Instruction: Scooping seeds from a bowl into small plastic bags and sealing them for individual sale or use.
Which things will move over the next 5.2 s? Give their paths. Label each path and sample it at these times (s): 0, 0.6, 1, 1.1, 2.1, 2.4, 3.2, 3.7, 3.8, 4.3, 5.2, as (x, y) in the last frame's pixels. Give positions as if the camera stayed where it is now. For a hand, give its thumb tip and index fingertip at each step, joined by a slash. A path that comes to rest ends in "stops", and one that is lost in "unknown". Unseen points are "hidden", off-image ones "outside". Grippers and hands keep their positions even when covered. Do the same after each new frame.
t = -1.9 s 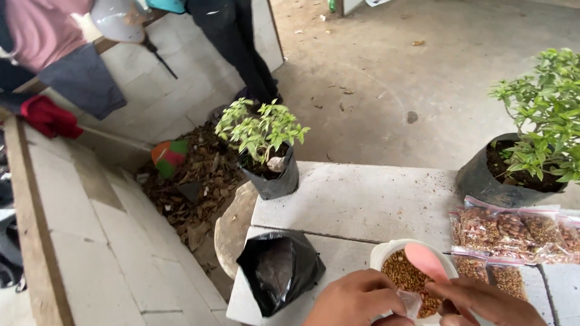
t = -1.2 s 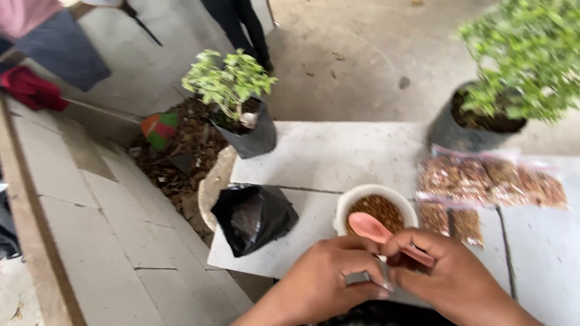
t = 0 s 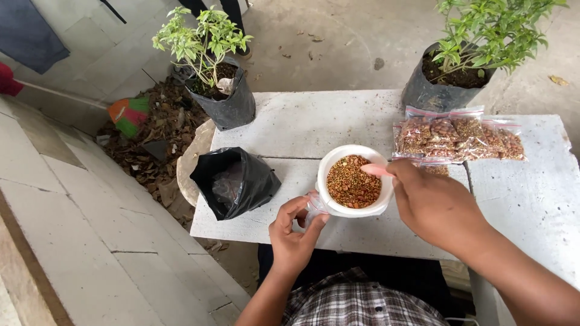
pink plastic spoon: (382, 172) (376, 183) (376, 184) (373, 180) (368, 181) (362, 185) (343, 181) (385, 163) (387, 166) (377, 183) (375, 185)
small clear zip bag: (314, 209) (308, 210) (305, 196) (313, 196) (331, 195) (336, 195) (322, 199) (303, 196) (298, 194) (305, 198) (306, 201)
left hand: (325, 218)/(308, 200) (322, 216)/(306, 195) (317, 203)/(299, 185) (324, 207)/(305, 186) (342, 204)/(329, 186) (350, 208)/(331, 179) (340, 202)/(325, 183) (319, 203)/(290, 173) (315, 202)/(290, 181) (321, 210)/(298, 176) (324, 215)/(301, 179)
right hand: (396, 186)/(394, 173) (389, 181)/(381, 184) (393, 179)/(383, 183) (393, 175)/(383, 177) (383, 172)/(372, 167) (373, 174)/(362, 167) (358, 187)/(357, 184) (408, 169)/(401, 160) (406, 172)/(402, 161) (396, 178)/(388, 173) (397, 182)/(391, 176)

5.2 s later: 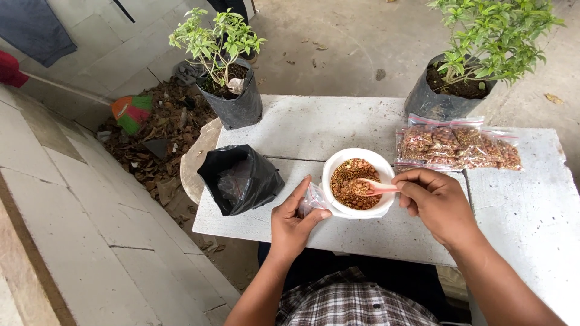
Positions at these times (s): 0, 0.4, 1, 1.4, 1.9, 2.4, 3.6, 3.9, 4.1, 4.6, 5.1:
pink plastic spoon: (380, 188) (375, 188) (348, 191) (342, 192) (331, 192) (326, 191) (383, 167) (388, 176) (385, 181) (377, 176) (376, 188)
left hand: (329, 214)/(308, 178) (335, 216)/(318, 182) (336, 217)/(317, 182) (330, 217)/(315, 185) (334, 213)/(312, 182) (331, 209)/(313, 191) (318, 202)/(300, 173) (312, 199)/(304, 178) (319, 203)/(299, 174) (317, 200)/(313, 186) (322, 203)/(306, 183)
right hand: (401, 185)/(395, 180) (399, 185)/(392, 178) (372, 186)/(362, 178) (356, 187)/(345, 186) (351, 190)/(335, 187) (344, 188)/(330, 181) (402, 168)/(396, 166) (402, 181)/(387, 174) (398, 178)/(388, 175) (393, 175)/(390, 162) (398, 179)/(396, 184)

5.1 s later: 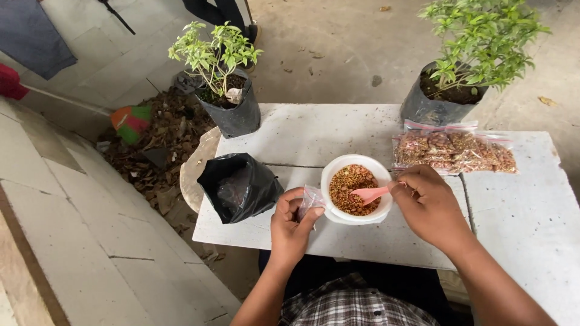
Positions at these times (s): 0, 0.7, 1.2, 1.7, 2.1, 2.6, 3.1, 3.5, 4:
pink plastic spoon: (375, 193) (377, 191) (349, 181) (327, 194) (331, 189) (369, 180) (366, 198) (364, 198) (364, 188)
left hand: (322, 209)/(306, 189) (324, 209)/(316, 192) (325, 210)/(317, 192) (337, 219)/(320, 196) (325, 212)/(310, 193) (321, 210)/(304, 181) (321, 208)/(314, 192) (321, 210)/(309, 193) (324, 211)/(319, 195)
right hand: (397, 184)/(395, 188) (403, 181)/(398, 192) (372, 169)/(368, 177) (342, 187)/(345, 190) (357, 189)/(350, 190) (388, 183)/(390, 176) (385, 192)/(387, 196) (385, 191)/(384, 200) (391, 180)/(387, 190)

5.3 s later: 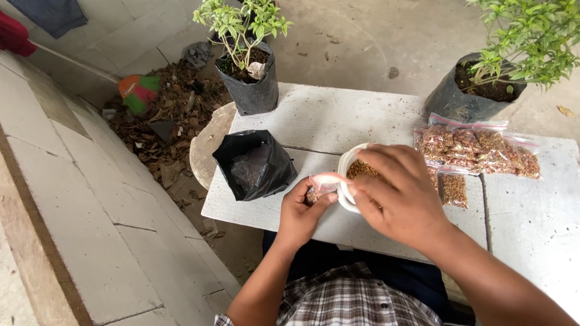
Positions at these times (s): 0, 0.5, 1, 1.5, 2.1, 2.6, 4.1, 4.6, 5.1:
pink plastic spoon: (338, 179) (404, 172) (405, 191) (394, 196) (397, 182) (368, 172) (373, 166) (394, 185) (388, 193)
left hand: (335, 197)/(326, 182) (334, 195)/(325, 173) (341, 203)/(334, 193) (330, 198)/(322, 175) (335, 197)/(336, 180) (338, 200)/(339, 184) (335, 200)/(332, 189) (337, 199)/(323, 188) (343, 209)/(336, 178)
right hand: (359, 186)/(358, 184) (420, 178)/(422, 169) (430, 193)/(428, 188) (416, 192)/(413, 202) (430, 178)/(422, 193) (397, 167)/(395, 182) (397, 174)/(402, 174) (417, 187)/(420, 184) (412, 190)/(412, 198)

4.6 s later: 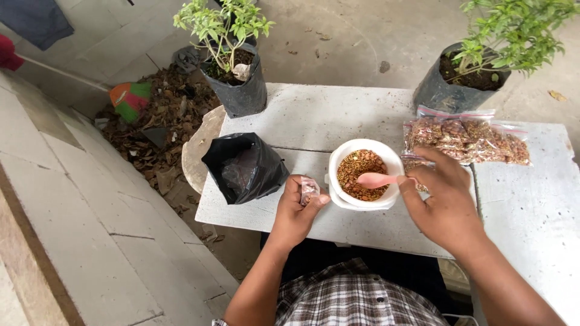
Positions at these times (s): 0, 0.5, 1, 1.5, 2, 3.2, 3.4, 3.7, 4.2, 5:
pink plastic spoon: (382, 180) (377, 189) (379, 178) (346, 178) (333, 187) (377, 188) (379, 183) (380, 179) (351, 178) (363, 171)
small clear zip bag: (308, 190) (316, 194) stops
left hand: (327, 198)/(312, 187) (333, 207)/(325, 177) (329, 206)/(325, 185) (334, 208)/(328, 187) (333, 207)/(331, 191) (333, 207)/(328, 188) (333, 208)/(328, 189) (332, 207)/(327, 188) stops
right hand: (404, 181)/(407, 178) (400, 185)/(401, 192) (407, 174)/(404, 189) (369, 171)/(375, 182) (350, 185)/(359, 185) (398, 182)/(400, 192) (403, 178)/(402, 191) (407, 174)/(406, 188) (374, 169)/(379, 182) (384, 174)/(389, 174)

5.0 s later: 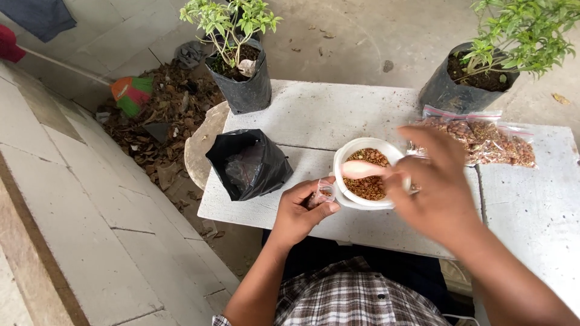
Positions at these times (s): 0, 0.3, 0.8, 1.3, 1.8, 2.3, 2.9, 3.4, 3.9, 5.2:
pink plastic spoon: (370, 169) (402, 173) (396, 179) (382, 184) (385, 177) (353, 177) (402, 168) (388, 178) stops
small clear zip bag: (322, 193) (309, 188) (319, 185) (323, 185) (323, 188) (325, 189) (309, 185) (369, 207) (404, 215) (450, 210)
left hand: (337, 206)/(334, 182) (326, 197)/(319, 191) (334, 198)/(323, 166) (329, 193)/(326, 178) (332, 198)/(328, 179) (335, 198)/(328, 179) (315, 196)/(310, 175) (381, 231)/(354, 191) (415, 228)/(409, 202) (449, 198)/(446, 206)
right hand: (391, 174)/(396, 173) (420, 176)/(425, 171) (417, 180)/(420, 177) (407, 177)/(409, 188) (417, 171)/(414, 186) (374, 172)/(382, 180) (428, 170)/(433, 169) (420, 191)/(425, 171) (419, 208)/(407, 205) (452, 209)/(458, 217)

